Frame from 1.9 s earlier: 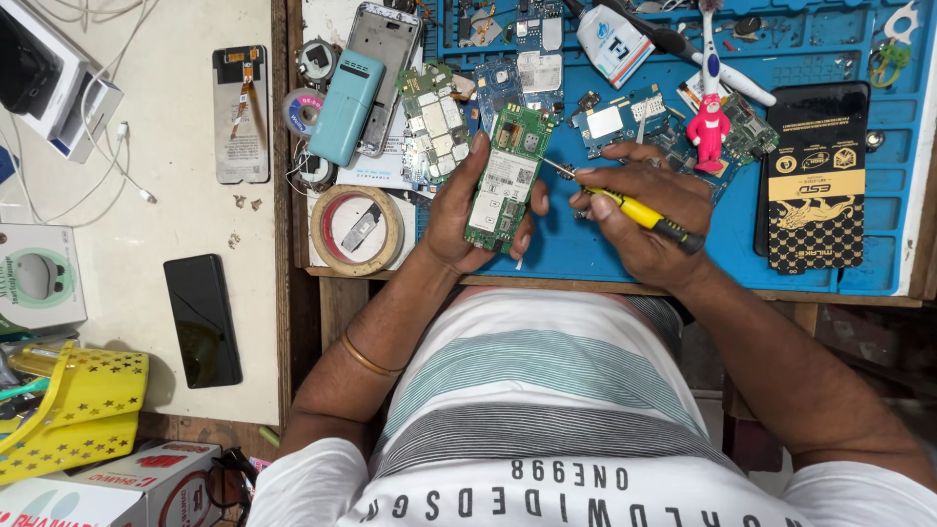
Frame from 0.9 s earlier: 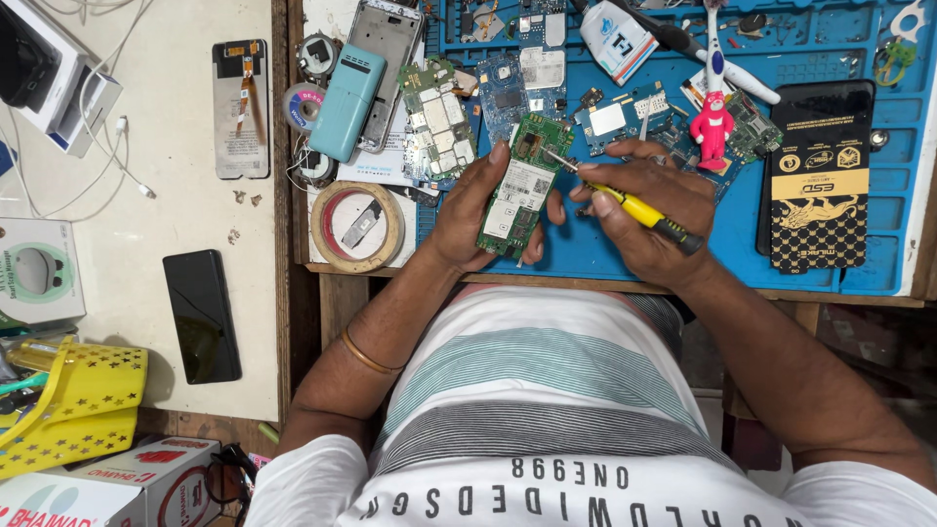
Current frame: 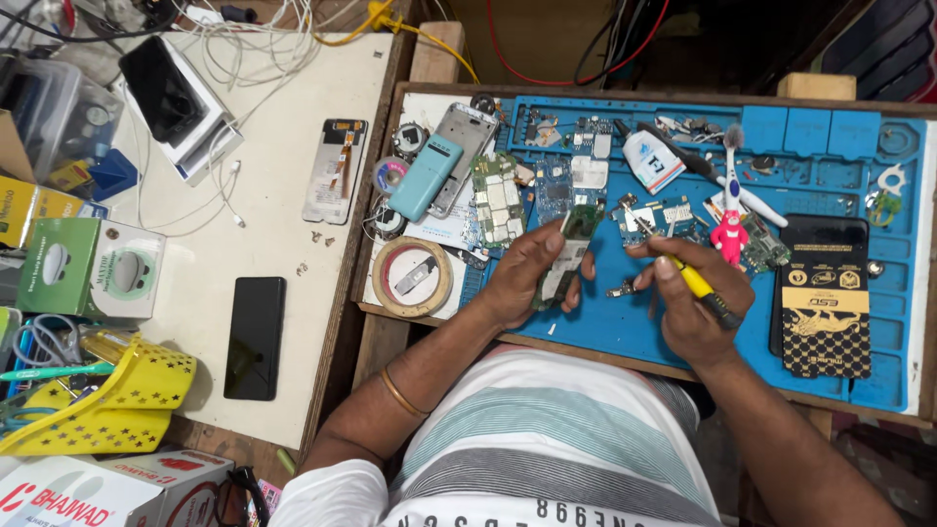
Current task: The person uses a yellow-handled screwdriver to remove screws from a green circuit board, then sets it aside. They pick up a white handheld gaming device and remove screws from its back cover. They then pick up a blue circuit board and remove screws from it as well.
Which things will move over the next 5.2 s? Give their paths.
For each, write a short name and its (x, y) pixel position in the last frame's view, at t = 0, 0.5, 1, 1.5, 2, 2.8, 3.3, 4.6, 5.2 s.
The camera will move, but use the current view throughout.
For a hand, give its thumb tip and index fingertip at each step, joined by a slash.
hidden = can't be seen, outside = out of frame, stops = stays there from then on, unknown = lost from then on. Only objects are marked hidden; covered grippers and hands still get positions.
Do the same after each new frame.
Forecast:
green phone circuit board with white label and small screen: (568, 258) (604, 269) (611, 277) (624, 271) (610, 250) (569, 241) (575, 246) (606, 281) (596, 276)
yellow and black screwdriver: (691, 277) (658, 261) (662, 265) (679, 262) (694, 243) (645, 274) (668, 262) (672, 252) (683, 236)
left hand: (555, 235)/(595, 230) (594, 291)/(616, 252) (617, 313)/(610, 225) (618, 312)/(624, 245) (590, 263)/(605, 210) (546, 218)/(592, 217) (555, 231)/(597, 213) (600, 299)/(620, 262) (580, 258)/(619, 260)
right hand: (664, 261)/(658, 241) (625, 278)/(632, 238) (617, 292)/(630, 237) (628, 281)/(644, 234) (685, 262)/(682, 204) (637, 281)/(627, 245) (665, 267)/(652, 232) (631, 272)/(649, 253) (641, 257)/(661, 226)

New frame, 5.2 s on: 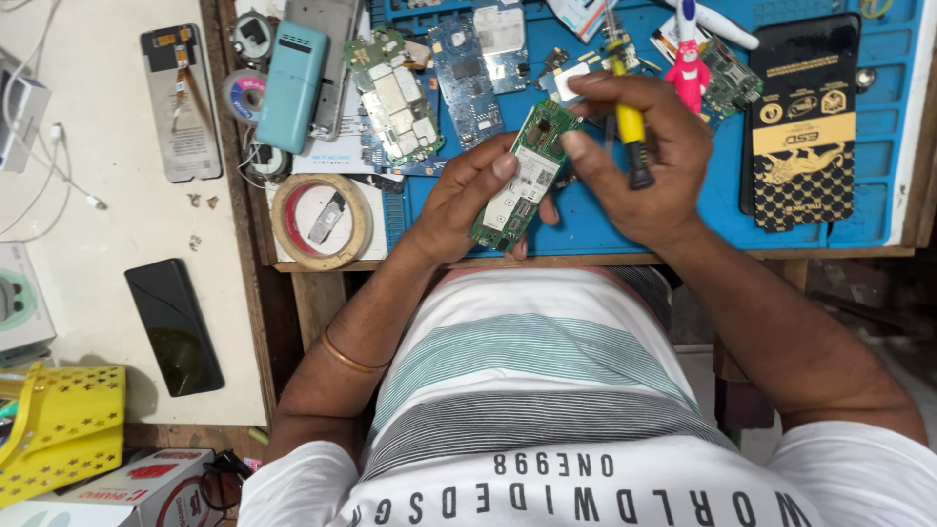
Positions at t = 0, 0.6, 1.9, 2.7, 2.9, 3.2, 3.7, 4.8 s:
green phone circuit board with white label and small screen: (529, 176) (502, 150) (500, 149) (495, 158) (487, 155) (487, 153) (506, 155) (552, 134)
yellow and black screwdriver: (625, 101) (609, 171) (606, 146) (619, 141) (623, 137) (620, 136) (648, 103) (613, 107)
left hand: (505, 156)/(555, 145) (472, 123)/(529, 119) (469, 124)/(526, 117) (461, 133)/(523, 128) (449, 130)/(516, 131) (449, 131)/(516, 130) (469, 134)/(533, 121) (540, 154)/(522, 70)
right hand: (576, 141)/(596, 93) (583, 169)/(563, 144) (579, 150)/(559, 116) (604, 139)/(583, 112) (612, 137)/(587, 108) (608, 141)/(583, 111) (632, 99)/(613, 76) (584, 111)/(583, 113)

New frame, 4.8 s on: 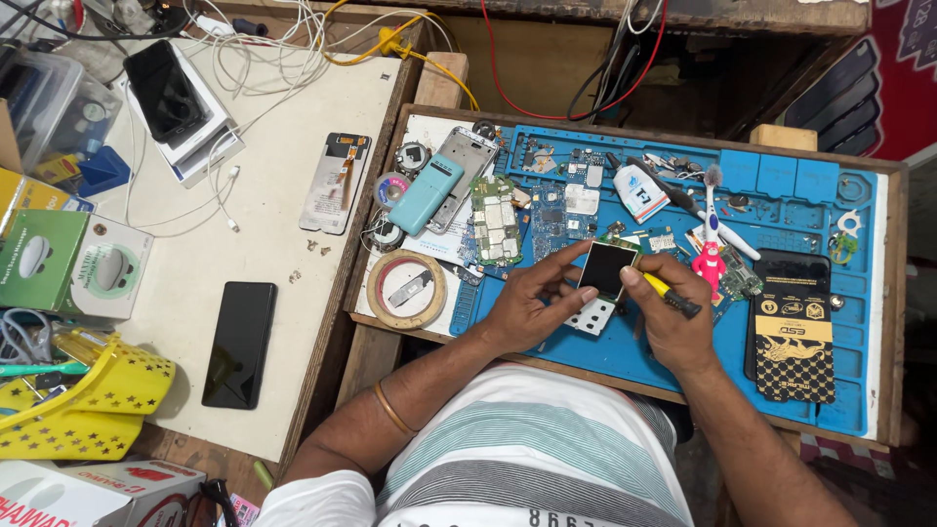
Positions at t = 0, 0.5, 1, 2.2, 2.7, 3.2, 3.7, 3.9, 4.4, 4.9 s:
green phone circuit board with white label and small screen: (602, 285) (598, 287) (579, 277) (579, 264) (569, 255) (568, 266) (569, 270) (571, 281) (570, 279) (545, 265)
yellow and black screwdriver: (650, 280) (642, 282) (614, 287) (610, 293) (615, 292) (624, 287) (625, 287) (624, 288) (629, 286) (621, 298)
left hand: (592, 297)/(592, 237) (598, 320)/(587, 230) (587, 293)/(564, 216) (583, 286)/(568, 227) (559, 258)/(557, 211) (559, 265)/(554, 208) (561, 268)/(560, 213) (566, 274)/(566, 218) (568, 274)/(569, 217) (528, 240)/(547, 200)
right hand: (628, 277)/(626, 278) (621, 280)/(616, 280) (597, 296)/(593, 285) (581, 305)/(594, 275) (581, 308)/(595, 270) (592, 296)/(607, 265) (596, 291)/(608, 265) (598, 291)/(609, 267) (608, 281)/(602, 268) (600, 307)/(608, 261)

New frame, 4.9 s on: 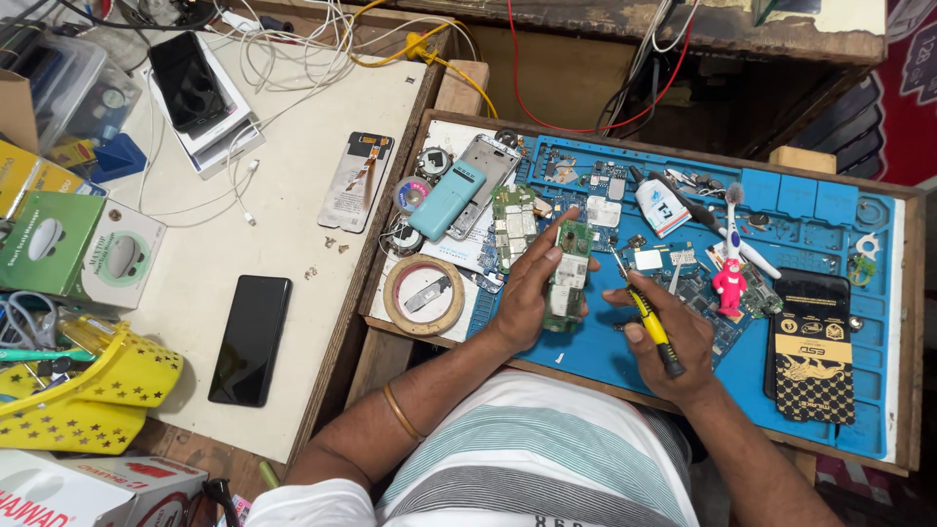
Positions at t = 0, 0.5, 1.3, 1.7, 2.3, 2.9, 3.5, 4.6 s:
green phone circuit board with white label and small screen: (568, 275) (561, 272) (574, 295) (578, 295) (576, 288) (578, 275) (610, 277) (631, 282)
yellow and black screwdriver: (646, 312) (660, 331) (644, 328) (649, 319) (651, 317) (647, 301) (651, 304) (664, 301)
left hand: (553, 249)/(572, 210) (541, 235)/(574, 213) (558, 261)/(591, 241) (562, 257)/(595, 239) (564, 253)/(595, 234) (560, 252)/(587, 245) (601, 317)/(608, 260) (602, 314)/(610, 293)
right hand: (624, 320)/(634, 273) (656, 340)/(636, 300) (625, 324)/(626, 293) (630, 315)/(626, 287) (631, 314)/(623, 287) (613, 305)/(618, 284) (623, 308)/(619, 305) (642, 297)/(639, 297)

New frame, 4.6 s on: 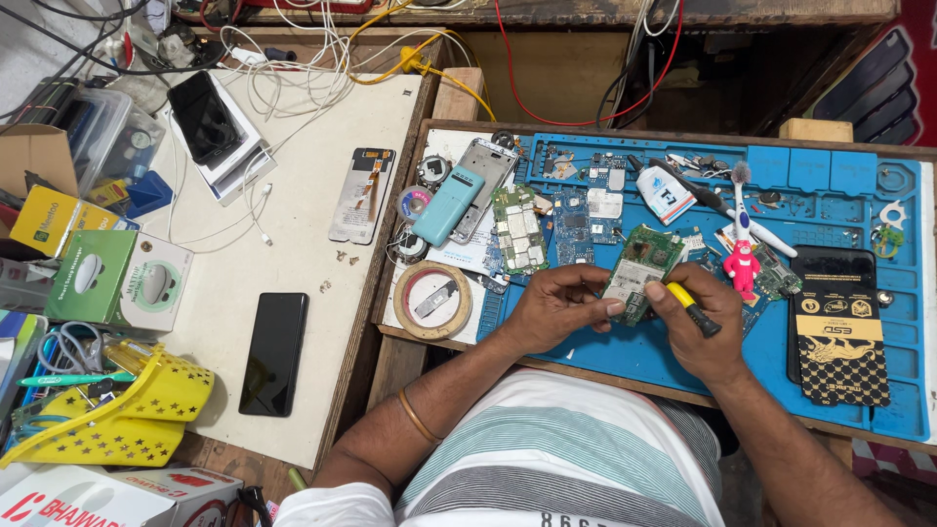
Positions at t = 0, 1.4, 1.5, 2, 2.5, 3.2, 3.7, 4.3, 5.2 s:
left hand: (612, 307)/(620, 285) (615, 308)/(625, 293) (615, 309)/(625, 294) (618, 315)/(622, 304) (617, 314)/(623, 305) (617, 312)/(622, 304) (617, 311)/(626, 304) (615, 306)/(628, 297) (611, 304)/(626, 289)

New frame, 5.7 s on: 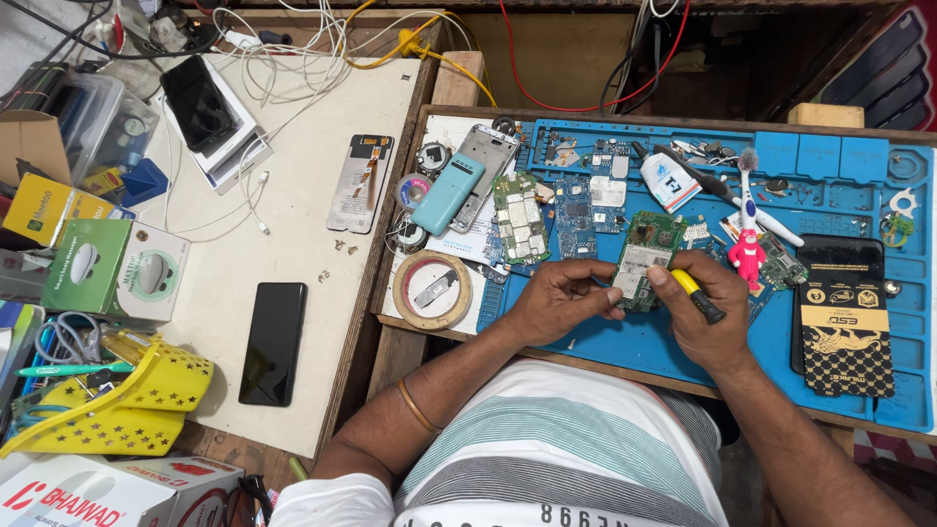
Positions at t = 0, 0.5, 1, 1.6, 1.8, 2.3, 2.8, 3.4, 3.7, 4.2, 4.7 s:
left hand: (613, 297)/(627, 280) (613, 299)/(627, 281) (611, 300)/(626, 280) (617, 305)/(626, 285) (616, 297)/(627, 286) (617, 299)/(629, 286) (616, 305)/(628, 284) (619, 312)/(626, 289) (621, 314)/(626, 290) (620, 302)/(626, 287) (618, 296)/(622, 290)

